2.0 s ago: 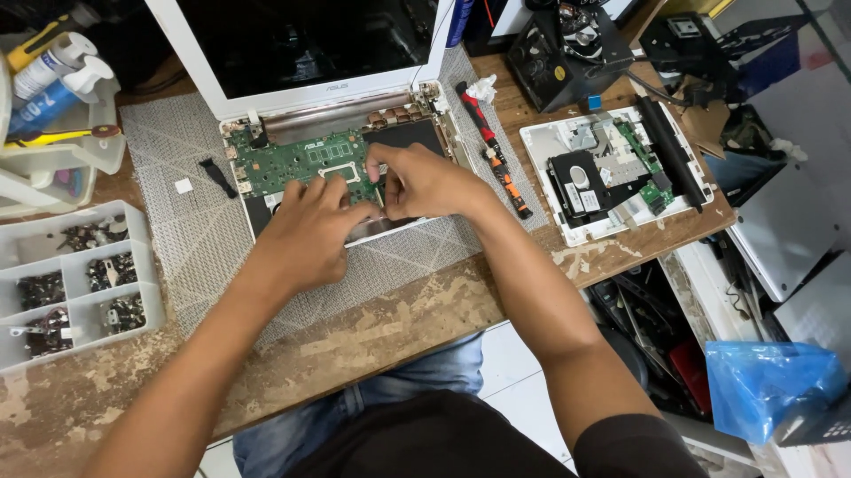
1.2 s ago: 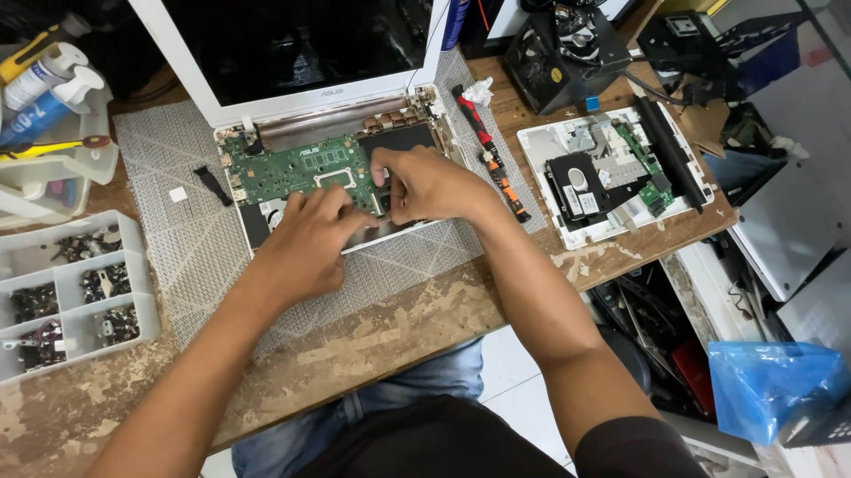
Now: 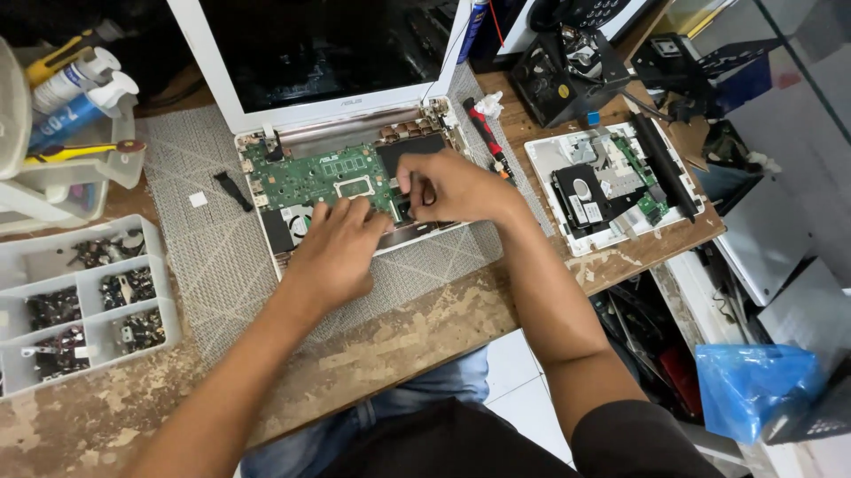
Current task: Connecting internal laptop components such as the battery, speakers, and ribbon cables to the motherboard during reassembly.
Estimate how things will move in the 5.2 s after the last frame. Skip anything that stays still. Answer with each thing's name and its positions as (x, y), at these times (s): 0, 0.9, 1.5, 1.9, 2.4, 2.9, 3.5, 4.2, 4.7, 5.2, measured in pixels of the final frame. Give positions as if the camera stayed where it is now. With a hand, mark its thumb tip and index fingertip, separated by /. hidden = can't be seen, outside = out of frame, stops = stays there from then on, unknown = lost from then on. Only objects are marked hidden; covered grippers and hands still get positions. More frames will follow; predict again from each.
black flat ribbon cable: (411, 206) (434, 200) (440, 205) (439, 209) (441, 209) (431, 200) (433, 194) stops
left hand: (346, 266)/(380, 236) (398, 253)/(395, 235) (411, 248)/(409, 228) (418, 242)/(409, 224) (415, 232)/(409, 223) (413, 227)/(406, 226) stops
right hand: (414, 214)/(407, 198) (433, 214)/(419, 211) (438, 221)/(428, 221) (432, 222)/(428, 222) (428, 221)/(426, 220) (432, 226)/(404, 181) (429, 210)/(412, 193) (431, 219)/(411, 188) (429, 216)/(410, 185) (433, 209)/(417, 185)

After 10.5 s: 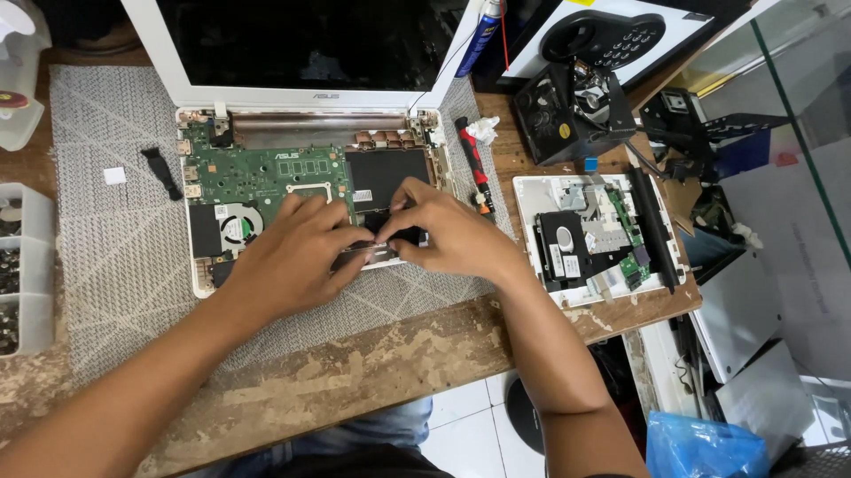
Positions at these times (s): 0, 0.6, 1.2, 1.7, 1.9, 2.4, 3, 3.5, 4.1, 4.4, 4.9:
right hand: (393, 243)/(381, 241) (399, 238)/(382, 212) (385, 240)/(374, 211) (386, 246)/(373, 212) (386, 249)/(376, 210) (387, 247)/(379, 213) (378, 243)/(369, 197) (383, 242)/(377, 200) (385, 242)/(378, 198) (387, 234)/(386, 193) (387, 226)/(379, 193)

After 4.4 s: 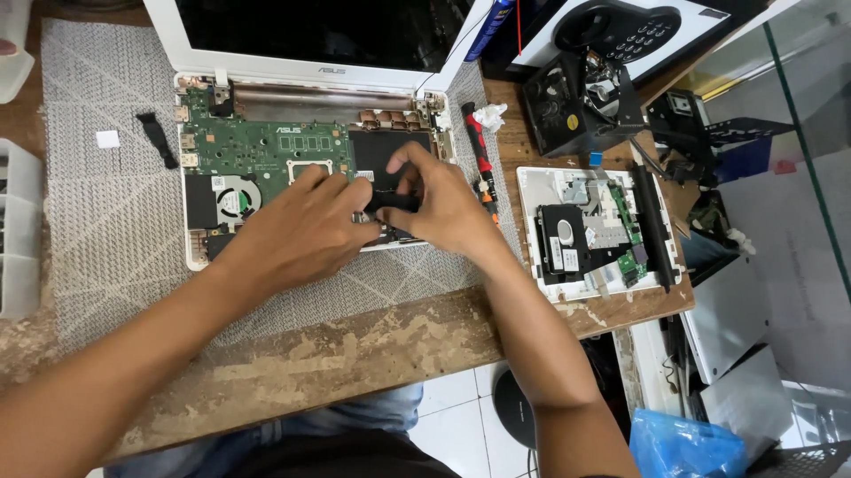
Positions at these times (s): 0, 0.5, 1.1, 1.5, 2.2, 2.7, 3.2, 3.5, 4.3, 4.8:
left hand: (362, 232)/(355, 235) (360, 233)/(364, 228) (362, 236)/(357, 227) (359, 237)/(356, 236) (363, 239)/(363, 235) (370, 248)/(362, 237) stops
right hand: (388, 217)/(390, 174) (389, 208)/(383, 173) (391, 215)/(380, 210) (393, 227)/(382, 225) (399, 235)/(395, 202) (389, 227)/(380, 192) (391, 223)/(380, 189) (390, 226)/(381, 192) (395, 236)/(382, 194) (391, 234)/(381, 193)

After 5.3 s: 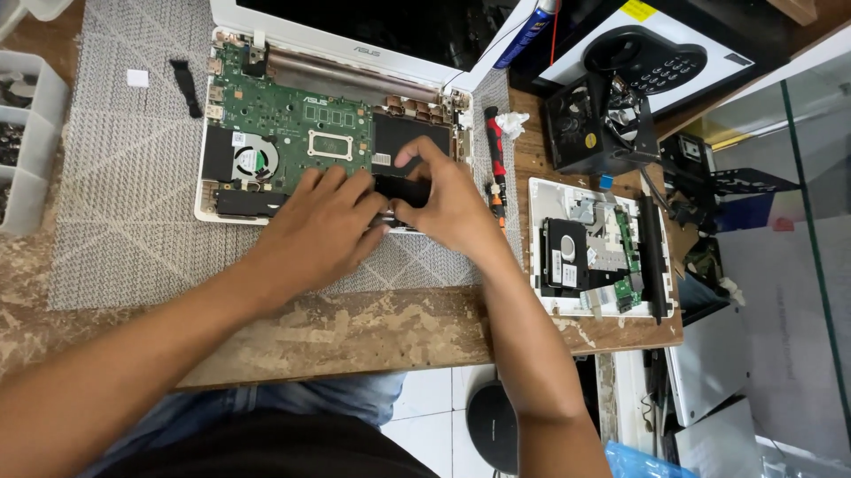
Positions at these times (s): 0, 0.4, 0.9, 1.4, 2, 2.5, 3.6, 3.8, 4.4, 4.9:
right hand: (394, 212)/(394, 169) (396, 208)/(400, 171) (403, 212)/(394, 190) (401, 204)/(388, 193) (396, 208)/(390, 189) (393, 205)/(387, 195) (392, 191)/(388, 167) (402, 209)/(401, 176) (409, 217)/(405, 187) (405, 206)/(404, 184)

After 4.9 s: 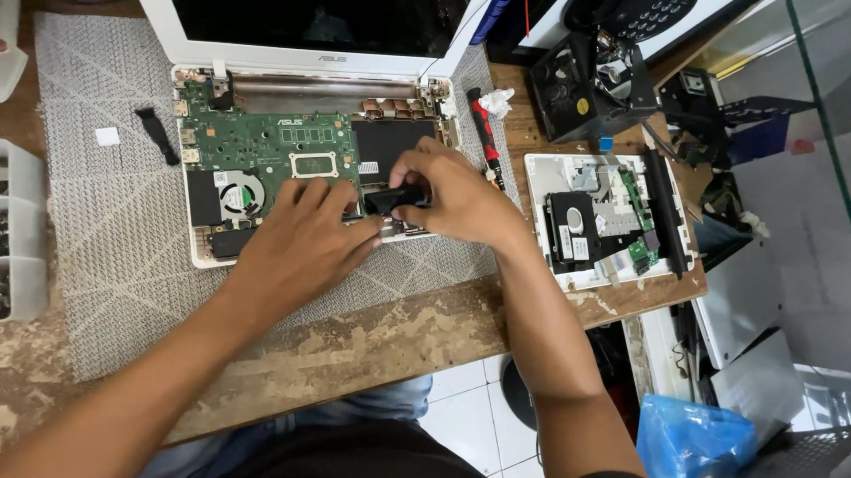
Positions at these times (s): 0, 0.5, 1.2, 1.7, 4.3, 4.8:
black tweezers: hidden hidden hidden hidden (489, 165) (423, 186)
right hand: (401, 213)/(396, 191) (397, 207)/(391, 195) (395, 206)/(393, 188) (398, 213)/(386, 182) (479, 188)/(488, 167) (412, 197)/(403, 183)

